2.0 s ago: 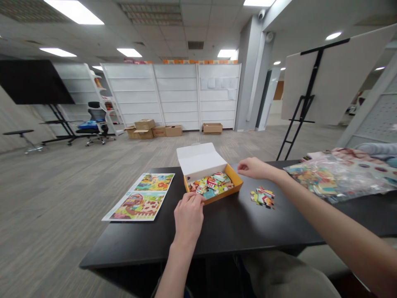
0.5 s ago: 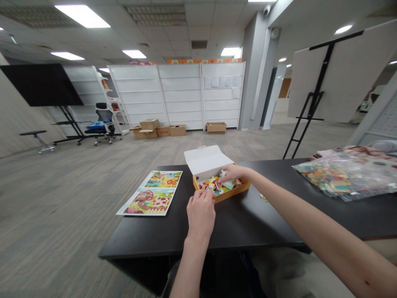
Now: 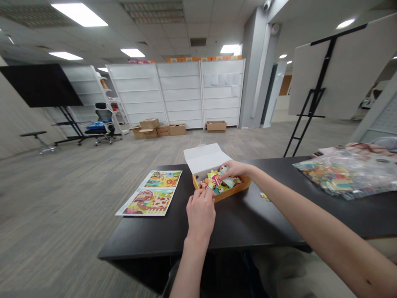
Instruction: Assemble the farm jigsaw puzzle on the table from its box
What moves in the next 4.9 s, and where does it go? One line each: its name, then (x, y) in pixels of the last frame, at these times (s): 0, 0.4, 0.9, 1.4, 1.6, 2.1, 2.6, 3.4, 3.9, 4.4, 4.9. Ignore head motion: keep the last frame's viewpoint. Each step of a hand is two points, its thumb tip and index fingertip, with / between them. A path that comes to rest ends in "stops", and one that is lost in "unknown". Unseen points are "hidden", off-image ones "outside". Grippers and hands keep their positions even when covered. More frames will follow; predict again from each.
yellow puzzle box with white lid: (220, 181) (219, 180) (217, 180) (218, 180) (218, 180) (217, 179) (217, 179) (217, 180) (216, 180) (213, 176) (212, 176)
bunch of red and teal puzzle pieces: (223, 178) (224, 175) (248, 167) (261, 198) stops
left hand: (210, 199)/(215, 198) (209, 198)/(213, 196) (208, 197)/(212, 194) (207, 197)/(211, 192) (207, 196)/(211, 192) (206, 198)/(210, 195) (205, 197)/(211, 194) (205, 198)/(209, 194) (206, 196)/(208, 192) (198, 187)/(187, 181) (193, 186)/(188, 181)
right hand: (218, 181)/(220, 175) (220, 178)/(222, 172) (245, 168)/(244, 164) (253, 200)/(249, 190) (252, 198)/(249, 187) (239, 172)/(242, 177) (242, 172)/(241, 180) (240, 173)/(240, 179) (241, 171)/(240, 179) (241, 169)/(240, 175) (240, 169)/(238, 175)

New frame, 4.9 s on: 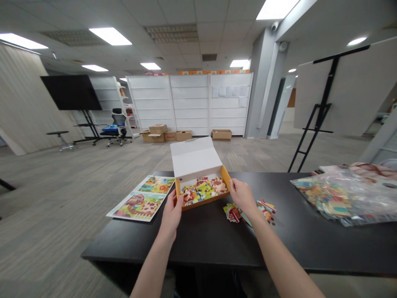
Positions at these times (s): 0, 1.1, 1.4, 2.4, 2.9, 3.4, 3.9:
yellow puzzle box with white lid: (202, 186) (198, 194) (198, 195) (199, 196) (199, 193) (200, 196) (203, 191)
right hand: (230, 181)/(229, 187) (229, 184)/(228, 190) (229, 185)/(228, 190) (229, 185)/(228, 190) (230, 183)/(229, 189) (228, 183)/(226, 183) (193, 214)/(189, 195)

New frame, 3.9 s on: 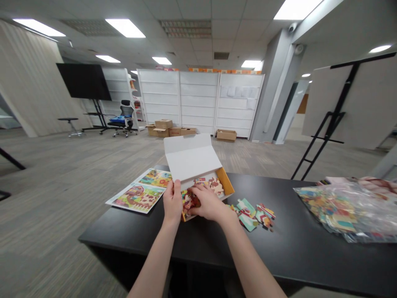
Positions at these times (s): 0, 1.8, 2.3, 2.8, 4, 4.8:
yellow puzzle box with white lid: (202, 190) hidden (170, 186) hidden hidden (198, 191)
large bunch of multicolored puzzle pieces: (192, 201) (221, 193) (210, 207) stops
bunch of green and brown puzzle pieces: hidden hidden hidden (179, 185) (179, 185) (203, 193)
right hand: (190, 211)/(189, 192) (215, 194)/(216, 188) (206, 203)/(211, 193) (213, 220)/(222, 213) (225, 211)/(227, 216) (207, 202)/(202, 183)

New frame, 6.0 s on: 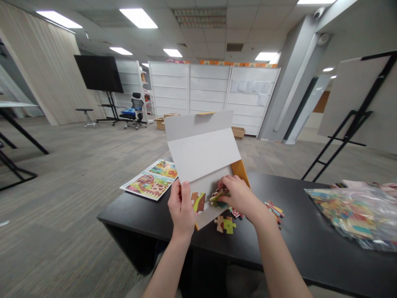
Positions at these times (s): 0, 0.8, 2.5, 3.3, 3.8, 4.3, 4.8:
yellow puzzle box with white lid: (213, 186) (209, 184) (192, 177) (200, 178) (206, 181) (213, 185) (216, 185)
bunch of green and brown puzzle pieces: (218, 195) (223, 193) hidden (244, 187) hidden hidden hidden
small stack of cream and green puzzle pieces: hidden hidden (226, 176) (226, 176) (226, 176) (229, 186) (232, 188)
left hand: (185, 183)/(189, 183) (184, 182)/(187, 187) (162, 179)/(163, 184) (175, 177)/(175, 183) (178, 179)/(180, 183) (190, 183)/(193, 182) (187, 181)/(191, 184)
right hand: (221, 198)/(218, 189) (228, 190)/(222, 192) unknown

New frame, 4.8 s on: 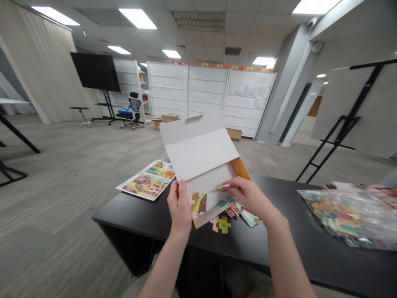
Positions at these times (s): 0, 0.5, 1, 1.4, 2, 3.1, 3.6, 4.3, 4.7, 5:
yellow puzzle box with white lid: (212, 185) (215, 190) (211, 188) (197, 180) (206, 184) (183, 178) (179, 178) stops
small stack of cream and green puzzle pieces: (226, 187) (228, 205) (226, 189) (267, 193) hidden (257, 199) (257, 199) (257, 199) (257, 199) hidden
brown puzzle section with green stripe: (199, 203) (199, 203) (199, 203) (199, 203) (199, 203) (260, 183) (282, 207) (289, 219) stops
left hand: (184, 181)/(187, 184) (186, 181)/(189, 186) (185, 180)/(187, 186) (168, 178)/(170, 183) (181, 181)/(184, 187) (161, 167)/(161, 173) (158, 174)/(157, 179) (202, 198)/(205, 191) (219, 208)/(225, 199) (217, 208)/(222, 200)
right hand: (230, 188)/(224, 189) (228, 208)/(222, 207) (231, 183)/(229, 185) (270, 189)/(270, 189) (228, 189)/(224, 186) (261, 176)/(260, 176) (285, 198)/(280, 199) (283, 211)/(283, 212) (260, 194)/(257, 195) (248, 192)/(245, 194)

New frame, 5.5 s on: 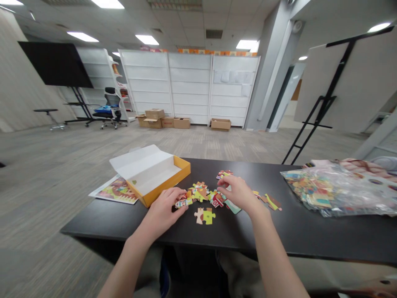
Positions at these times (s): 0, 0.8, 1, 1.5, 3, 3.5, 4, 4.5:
bunch of red and teal puzzle pieces: (226, 201) (218, 199) stops
large bunch of multicolored puzzle pieces: (194, 195) (191, 195) (191, 195) (195, 201) (199, 200) (199, 201) (195, 202) (193, 202)
left hand: (186, 206)/(187, 194) (184, 203)/(183, 192) (182, 203)/(180, 193) (195, 223)/(196, 204) (177, 197)/(177, 192) (185, 213)/(186, 203) (185, 214)/(186, 200) (178, 192)/(174, 191)
right hand: (220, 187)/(218, 187) (211, 189)/(212, 187) (216, 186)/(218, 186) (201, 199)/(204, 191) (213, 198)/(217, 195) (221, 211)/(221, 204) (202, 194)/(200, 190) (198, 197)/(196, 190)

